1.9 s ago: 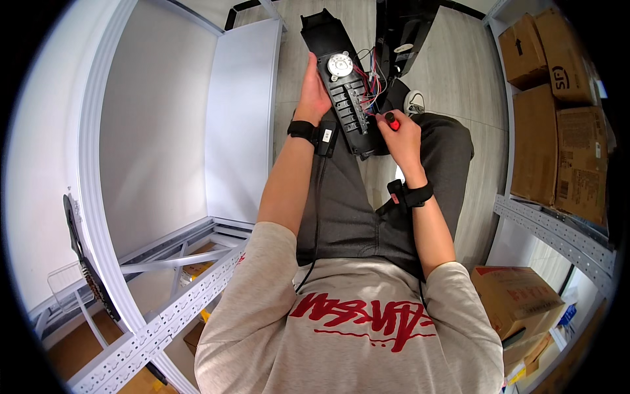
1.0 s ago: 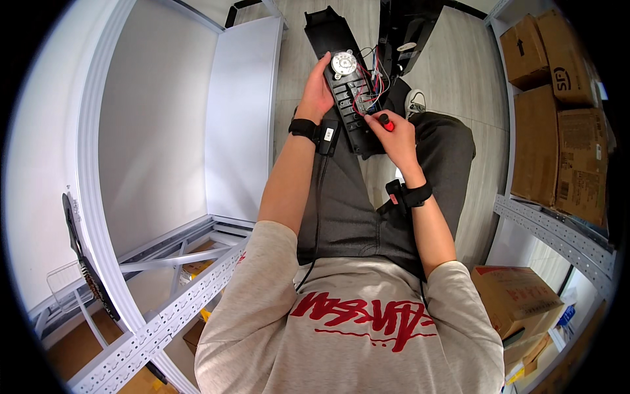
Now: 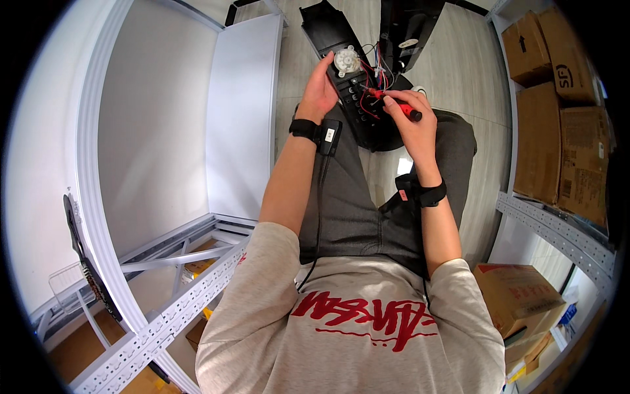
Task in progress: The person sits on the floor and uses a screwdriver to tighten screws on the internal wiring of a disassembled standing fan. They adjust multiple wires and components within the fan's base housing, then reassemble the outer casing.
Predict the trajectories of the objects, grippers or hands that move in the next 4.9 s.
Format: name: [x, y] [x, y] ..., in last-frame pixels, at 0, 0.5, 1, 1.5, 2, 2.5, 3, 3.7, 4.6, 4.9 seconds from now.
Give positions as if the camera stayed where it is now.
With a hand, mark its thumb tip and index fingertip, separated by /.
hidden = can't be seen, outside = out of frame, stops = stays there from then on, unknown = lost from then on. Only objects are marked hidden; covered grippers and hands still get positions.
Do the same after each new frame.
red and black screwdriver: [392, 101] [389, 99] [383, 98] [380, 89] [378, 91] [374, 84] [376, 77] [379, 75] [377, 74] [366, 74]
right hand: [387, 102]/[389, 94] [385, 100]/[386, 92] [380, 99]/[382, 89] [381, 87]/[395, 99] [377, 97]/[397, 98] [374, 83]/[396, 88] [381, 72]/[403, 74] [394, 77]/[407, 72] [387, 69]/[393, 63] [367, 71]/[377, 64]

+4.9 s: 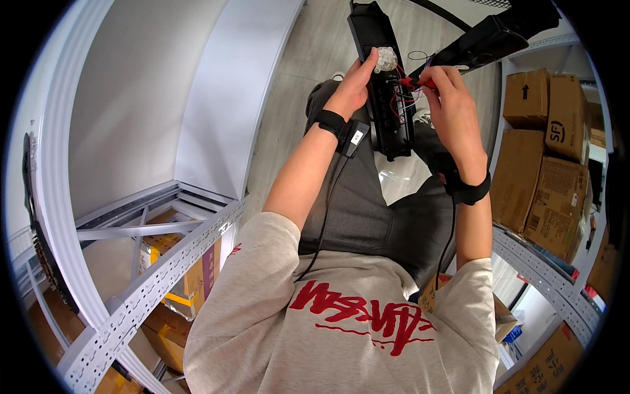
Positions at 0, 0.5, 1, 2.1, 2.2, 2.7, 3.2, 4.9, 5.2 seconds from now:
black plastic fan control panel with white timer and wires: [384, 80] [385, 82] [385, 82] [388, 88] [390, 87] [392, 90] [391, 89] stops
red and black screwdriver: [416, 83] [418, 83] [417, 83] [424, 59] [422, 58] [419, 59] [420, 59] [437, 143] [435, 142]
left hand: [375, 49]/[381, 52] [377, 49]/[384, 55] [374, 50]/[384, 57] [378, 53]/[353, 37] [380, 55]/[358, 31] [381, 57]/[386, 52] [380, 57]/[383, 54] [375, 53]/[361, 30] [373, 53]/[360, 30]
right hand: [419, 81]/[429, 78] [427, 84]/[431, 73] [424, 82]/[422, 67] [434, 65]/[437, 55] [431, 64]/[433, 54] [429, 64]/[430, 53] [431, 64]/[433, 52] [444, 144]/[454, 135] [442, 143]/[451, 133]

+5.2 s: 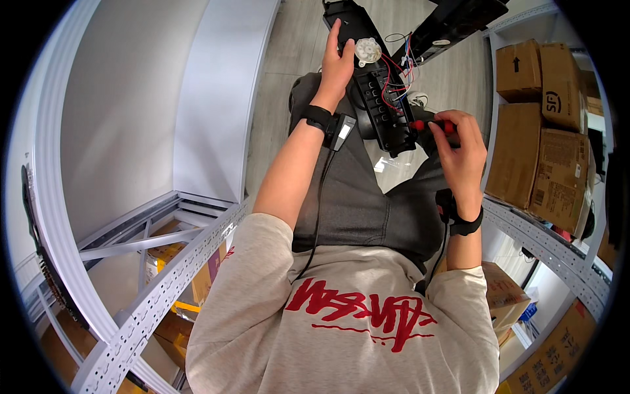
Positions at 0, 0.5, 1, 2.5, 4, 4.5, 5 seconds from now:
right hand: [435, 126]/[442, 115] [428, 135]/[428, 125] [424, 128]/[436, 119] [424, 131]/[442, 133] [435, 136]/[441, 131] [429, 130]/[428, 119] [423, 127]/[426, 109]

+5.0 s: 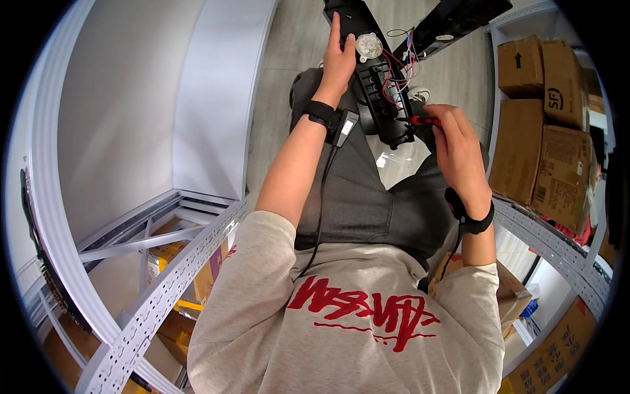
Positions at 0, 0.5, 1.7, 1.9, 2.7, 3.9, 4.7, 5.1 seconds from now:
red and black screwdriver: [424, 121] [426, 120] [403, 38] [401, 39] [426, 68] [404, 62] [391, 44] [396, 45]
left hand: [354, 37]/[334, 14] [354, 36]/[335, 14] [361, 39]/[361, 25] [361, 40]/[365, 34] [356, 36]/[355, 27] [363, 45]/[360, 26] stops
right hand: [429, 126]/[432, 108] [430, 124]/[432, 108] [415, 43]/[419, 34] [412, 43]/[415, 33] [438, 75]/[443, 66] [417, 70]/[412, 61] [390, 26]/[413, 34] [402, 32]/[424, 38]

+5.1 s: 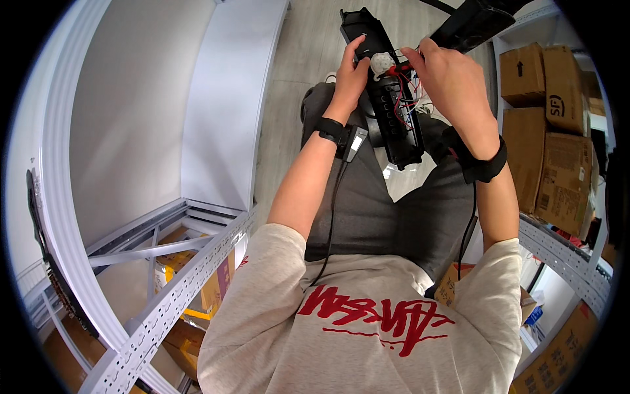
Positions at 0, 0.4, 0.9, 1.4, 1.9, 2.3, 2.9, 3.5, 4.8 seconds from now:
red and black screwdriver: [402, 67] [404, 66] [402, 65] [402, 68] [405, 63] [402, 66] [403, 65] [414, 51] [423, 52]
left hand: [368, 61]/[363, 40] [369, 60]/[365, 38] [370, 59]/[365, 38] [370, 60]/[365, 38] [369, 59]/[365, 38] [368, 59]/[364, 38] [368, 58]/[365, 38] [373, 53]/[377, 46] [361, 47]/[358, 32]
right hand: [407, 53]/[430, 59] [416, 60]/[425, 53] [414, 58]/[416, 49] [409, 61]/[406, 50] [411, 62]/[404, 46] [413, 64]/[404, 46] [414, 64]/[407, 49] [425, 52]/[425, 40] [433, 54]/[435, 41]

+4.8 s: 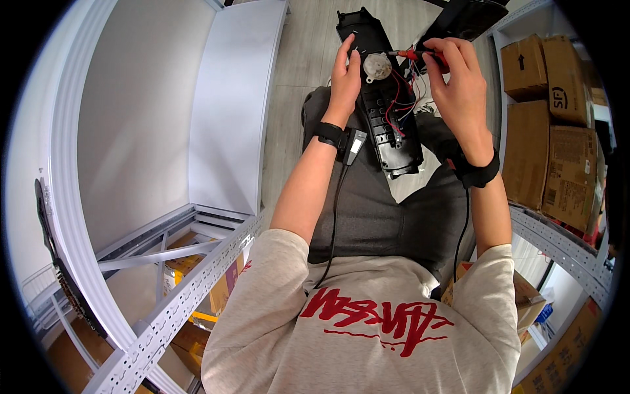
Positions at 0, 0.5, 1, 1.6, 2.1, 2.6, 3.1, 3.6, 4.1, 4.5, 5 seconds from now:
red and black screwdriver: [418, 55] [410, 53] [409, 49] [394, 49] [398, 44] stops
right hand: [428, 56]/[429, 43] [419, 53]/[416, 40] [419, 48]/[417, 37] [394, 43]/[389, 31] [398, 34]/[396, 19] [407, 35]/[423, 36] [409, 33]/[434, 43] [410, 40]/[426, 36] [422, 41]/[419, 30] [407, 38]/[414, 30] [414, 44]/[410, 32]

